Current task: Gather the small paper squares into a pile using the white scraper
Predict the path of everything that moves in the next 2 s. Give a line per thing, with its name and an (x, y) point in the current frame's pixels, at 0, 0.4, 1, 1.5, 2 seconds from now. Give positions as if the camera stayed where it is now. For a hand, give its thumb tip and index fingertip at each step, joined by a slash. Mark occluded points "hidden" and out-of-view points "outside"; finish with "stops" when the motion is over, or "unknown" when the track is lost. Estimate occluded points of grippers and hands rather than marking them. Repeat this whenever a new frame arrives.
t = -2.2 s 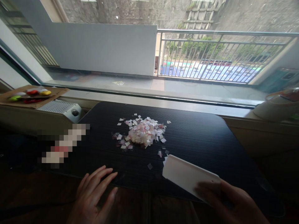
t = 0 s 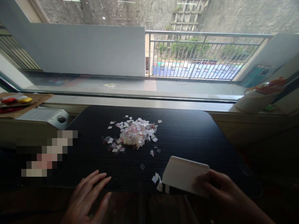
white plastic scraper: (186, 175) (183, 168) (185, 178) (173, 165) (176, 178)
small cluster of paper squares: (159, 182) (159, 184) (159, 184) (155, 180) (154, 196)
right hand: (197, 179)/(197, 185) (195, 173)/(194, 178) (195, 182)/(196, 188) (183, 168)/(183, 172) (186, 181)/(187, 186)

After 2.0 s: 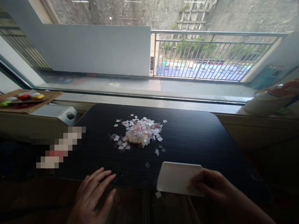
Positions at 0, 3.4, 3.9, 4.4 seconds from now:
white plastic scraper: (180, 179) hidden (185, 162) (185, 162)
left hand: (111, 191)/(115, 177) (110, 191)/(114, 178) (96, 212)/(99, 191) (95, 202)/(98, 184)

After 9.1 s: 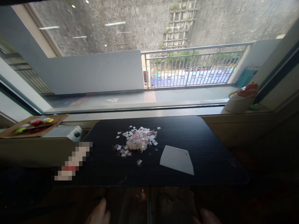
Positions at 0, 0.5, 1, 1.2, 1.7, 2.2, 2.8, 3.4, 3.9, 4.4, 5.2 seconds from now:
white plastic scraper: (177, 159) (177, 159) (178, 160) (179, 158) (180, 162) (169, 161) (162, 164) (169, 163) (177, 164) (181, 162) (187, 171)

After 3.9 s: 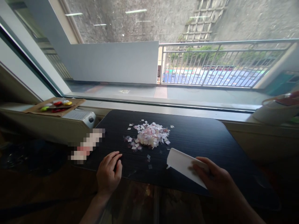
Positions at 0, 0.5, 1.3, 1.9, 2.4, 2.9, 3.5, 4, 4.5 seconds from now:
white plastic scraper: (187, 167) (192, 166) (197, 177) (181, 162) (164, 164) (167, 169) (163, 172) (158, 172) (157, 177)
left hand: (119, 160)/(122, 155) (130, 173)/(134, 160) (128, 179)/(136, 162) (135, 179)/(142, 160) (130, 182)/(134, 166) (130, 183)/(138, 169) (126, 189)/(136, 177) (122, 188)/(132, 176) (120, 189)/(131, 180)
right hand: (196, 167)/(194, 165) (200, 161)/(198, 164) (206, 169)/(205, 174) (188, 160)/(186, 159) (170, 159)/(168, 162) (172, 165)/(170, 167) (167, 167)/(165, 170) (161, 166)/(161, 170) (159, 172)/(160, 177)

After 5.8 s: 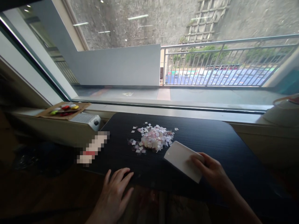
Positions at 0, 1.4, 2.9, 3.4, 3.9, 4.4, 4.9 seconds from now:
white plastic scraper: (184, 161) (174, 158) (181, 165) (186, 168) (180, 162) (189, 176) (185, 156)
left hand: (126, 187)/(133, 175) (140, 174)/(147, 164) (140, 180)/(148, 172) (135, 183)/(142, 173) stops
right hand: (190, 159)/(188, 160) (181, 159)/(178, 160) (185, 163)/(183, 163) (193, 169)/(191, 170) (183, 156)/(185, 159) (193, 167)/(191, 167) (186, 150)/(186, 153)

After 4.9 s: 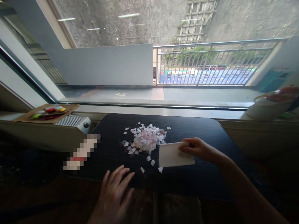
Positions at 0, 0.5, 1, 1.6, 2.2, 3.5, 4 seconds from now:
white plastic scraper: (177, 154) (177, 152) (176, 159) (186, 175) (163, 169) (171, 169) (157, 164)
left hand: (127, 187)/(134, 174) (127, 187)/(134, 175) (127, 188)/(134, 176) (129, 189)/(135, 176) (127, 189)/(135, 176) (130, 185)/(137, 173) (121, 190)/(128, 178)
right hand: (177, 148)/(178, 151) (180, 147)/(181, 151) (178, 152)/(179, 154) (189, 165)/(189, 168) (168, 166)/(166, 167) (177, 165)/(176, 168) (160, 163)/(160, 163)

